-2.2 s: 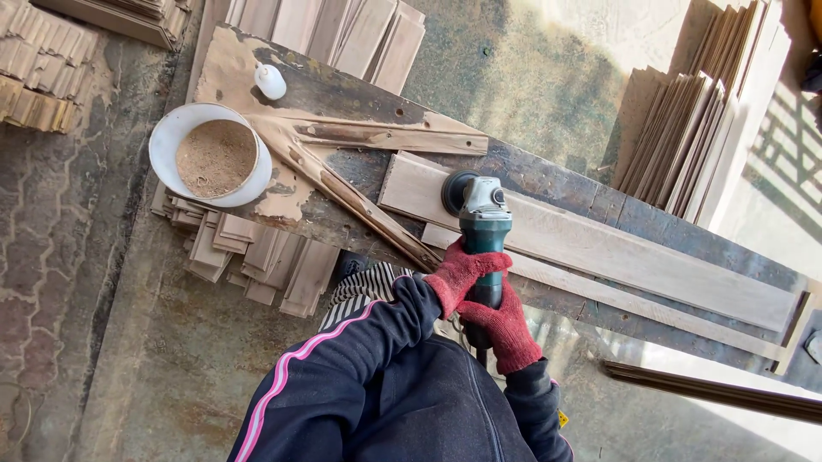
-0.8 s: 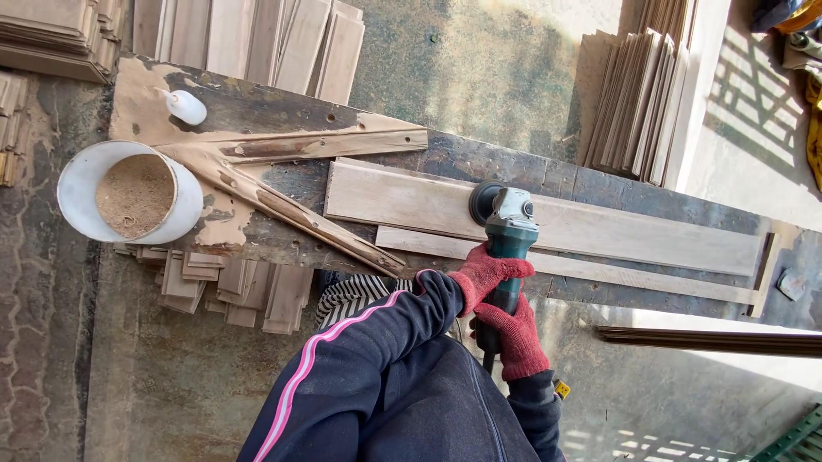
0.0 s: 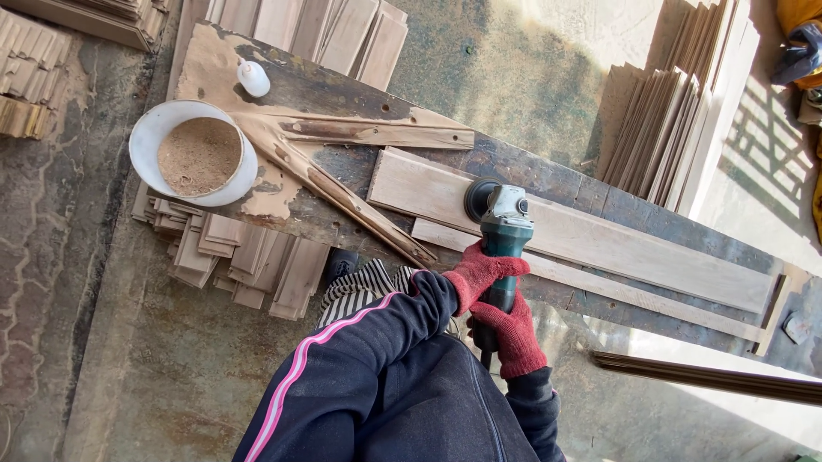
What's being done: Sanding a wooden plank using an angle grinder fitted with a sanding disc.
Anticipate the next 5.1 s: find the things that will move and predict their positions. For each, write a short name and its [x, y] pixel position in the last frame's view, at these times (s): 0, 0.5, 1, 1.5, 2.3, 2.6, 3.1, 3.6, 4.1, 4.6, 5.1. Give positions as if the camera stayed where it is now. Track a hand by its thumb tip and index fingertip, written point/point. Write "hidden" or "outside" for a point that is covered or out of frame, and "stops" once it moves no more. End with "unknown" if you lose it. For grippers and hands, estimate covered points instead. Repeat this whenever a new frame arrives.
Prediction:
teal angle grinder with sanding disc: [502, 244] [479, 237] [449, 231] [442, 228] [431, 231] [438, 218] [436, 213] [458, 226] [508, 241] [419, 218] [516, 238]
left hand: [526, 267]/[508, 253] [503, 259]/[487, 246] [463, 259]/[463, 243] [456, 249]/[455, 236] [455, 252]/[449, 238] [459, 238]/[453, 224] [457, 233]/[450, 218] [485, 248]/[471, 227] [530, 262]/[512, 247] [452, 236]/[434, 237] [535, 253]/[518, 242]
right hand: [475, 306]/[489, 299] [454, 304]/[471, 294] [433, 305]/[452, 290] [425, 304]/[445, 285] [422, 306]/[441, 285] [424, 294]/[444, 276] [424, 289]/[442, 272] [436, 299]/[454, 287] [469, 292]/[484, 290] [404, 286]/[426, 269] [481, 290]/[496, 289]

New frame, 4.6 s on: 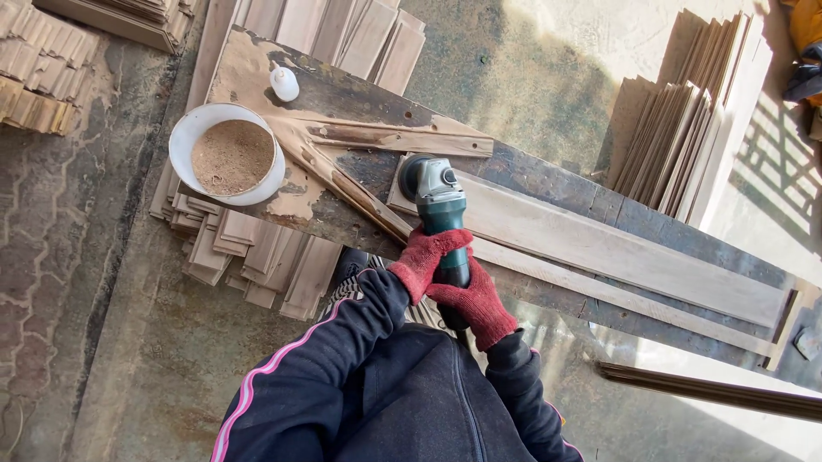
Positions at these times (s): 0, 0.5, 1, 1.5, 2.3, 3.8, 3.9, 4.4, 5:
teal angle grinder with sanding disc: [443, 223] [536, 243] [518, 233] [432, 211] [597, 261] [494, 242] [477, 239] [431, 224] [559, 263]
left hand: [481, 242]/[461, 243] [555, 258]/[536, 247] [536, 248]/[519, 237] [468, 226]/[451, 219] [605, 289]/[585, 266] [521, 268]/[501, 252] [488, 243]/[485, 254] [444, 238]/[448, 240] [566, 291]/[550, 270]
right hand: [426, 291]/[447, 274] [501, 295]/[515, 294] [488, 290]/[502, 288] [413, 284]/[435, 267] [561, 301]/[571, 295] [470, 304]/[483, 290] [455, 303]/[468, 288] [420, 294]/[436, 275] [519, 308]/[528, 303]

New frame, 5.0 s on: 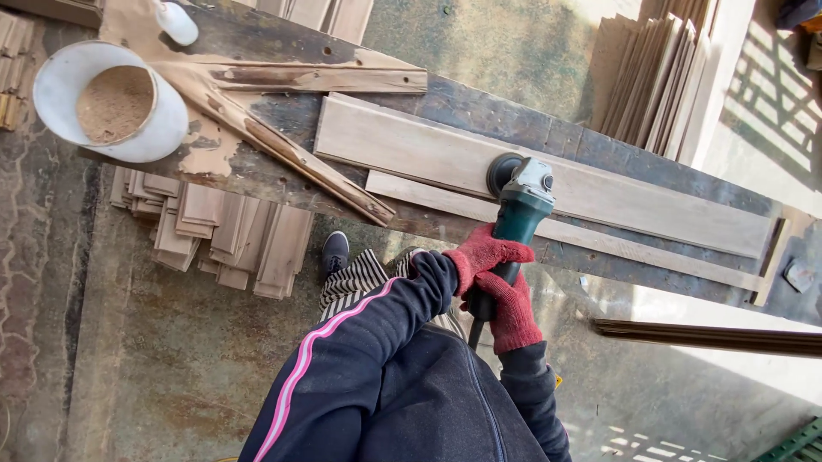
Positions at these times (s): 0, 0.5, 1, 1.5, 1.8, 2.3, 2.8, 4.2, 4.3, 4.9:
teal angle grinder with sanding disc: [516, 225] [452, 212] [506, 224] [402, 205] [416, 211] [438, 211] [418, 208] [421, 210] [437, 213] [378, 197]
left hand: [527, 254]/[514, 236] [481, 235]/[467, 228] [521, 255]/[504, 238] [420, 236]/[421, 225] [449, 239]/[436, 225] [461, 235]/[446, 220] [445, 226]/[431, 217] [436, 226]/[437, 219] [456, 233]/[445, 216] [402, 218]/[400, 217]
right hand: [472, 273]/[484, 267] [435, 280]/[450, 267] [461, 278]/[476, 269] [391, 274]/[408, 259] [399, 282]/[417, 265] [409, 274]/[427, 263] [400, 274]/[417, 260] [397, 280]/[415, 266] [406, 279]/[423, 266] [375, 269]/[392, 253]

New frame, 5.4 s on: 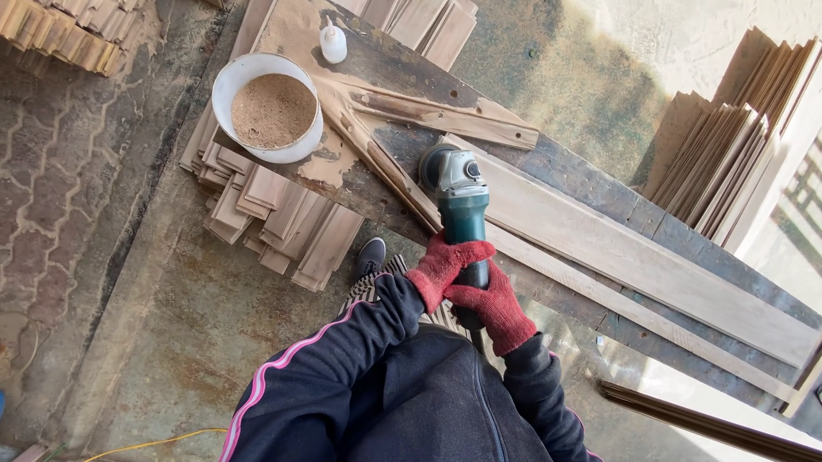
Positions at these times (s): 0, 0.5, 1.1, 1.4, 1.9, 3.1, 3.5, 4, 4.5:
teal angle grinder with sanding disc: [464, 222] [534, 231] [484, 217] [551, 237] [575, 246] [608, 273] [606, 278] [525, 243] [433, 198]
left hand: [488, 254]/[480, 240] [551, 263]/[533, 248] [514, 244]/[494, 246] [568, 268]/[552, 251] [595, 277]/[570, 259] [610, 299]/[595, 281] [625, 310]/[601, 293] [547, 280]/[538, 275] [449, 209]/[435, 206]
right hand: [447, 291]/[463, 277] [495, 285]/[504, 282] [456, 282]/[473, 271] [518, 291]/[528, 285] [535, 295]/[543, 290] [570, 316]/[577, 314] [567, 326]/[573, 322] [491, 303]/[502, 293] [415, 270]/[431, 253]

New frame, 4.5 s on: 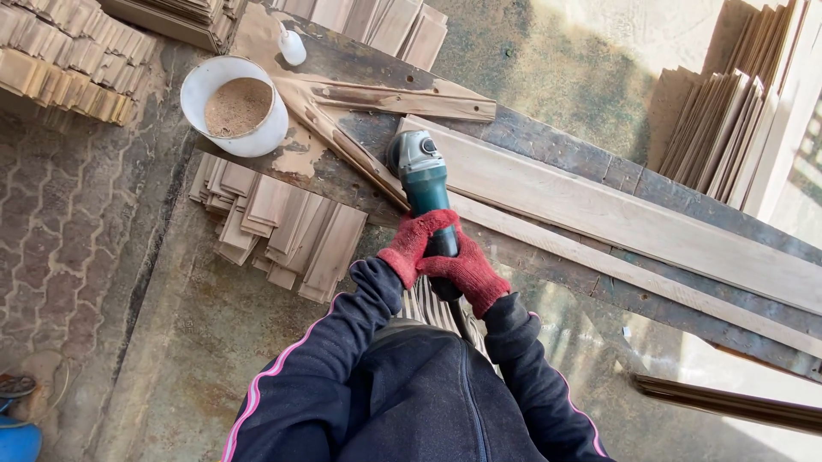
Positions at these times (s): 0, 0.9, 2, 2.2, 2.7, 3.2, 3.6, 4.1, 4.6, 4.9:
teal angle grinder with sanding disc: [429, 199] [656, 264] [550, 221] [589, 239] [549, 227] [636, 254] [568, 237] [596, 240] [585, 234] [654, 260]
left hand: [449, 209]/[437, 208] [668, 290]/[643, 274] [565, 243]/[546, 234] [599, 263]/[580, 252] [566, 247]/[546, 238] [646, 279]/[625, 266] [581, 259]/[560, 250] [613, 263]/[590, 253] [601, 257]/[577, 246] [667, 288]/[644, 275]
right hand: [415, 269]/[431, 252] [622, 315]/[626, 308] [537, 285]/[546, 273] [563, 293]/[570, 288] [546, 292]/[555, 277] [598, 302]/[603, 297] [561, 303]/[570, 290] [571, 300]/[577, 291] [570, 296]/[577, 287] [617, 310]/[621, 306]

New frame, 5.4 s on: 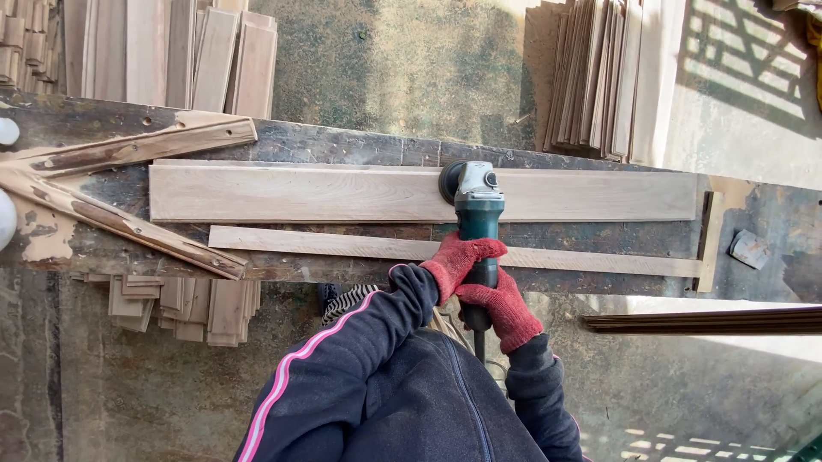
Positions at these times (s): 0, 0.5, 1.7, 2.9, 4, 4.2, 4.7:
teal angle grinder with sanding disc: [478, 225] [462, 229] [511, 238] [318, 295] [477, 276] [475, 270] [467, 260]
wide pale wooden plank: [425, 194] [425, 194] [420, 171] [448, 207] stops
left hand: [500, 247]/[487, 238] [484, 249]/[473, 242] [525, 263]/[513, 252] [375, 318]/[373, 277] [491, 308]/[490, 287] [490, 302]/[492, 283] [483, 291]/[481, 276]
right hand: [458, 290]/[468, 281] [448, 296]/[459, 285] [480, 297]/[486, 291] [475, 220]/[517, 189] [460, 344]/[475, 307] [460, 339]/[473, 303] [456, 327]/[465, 310]

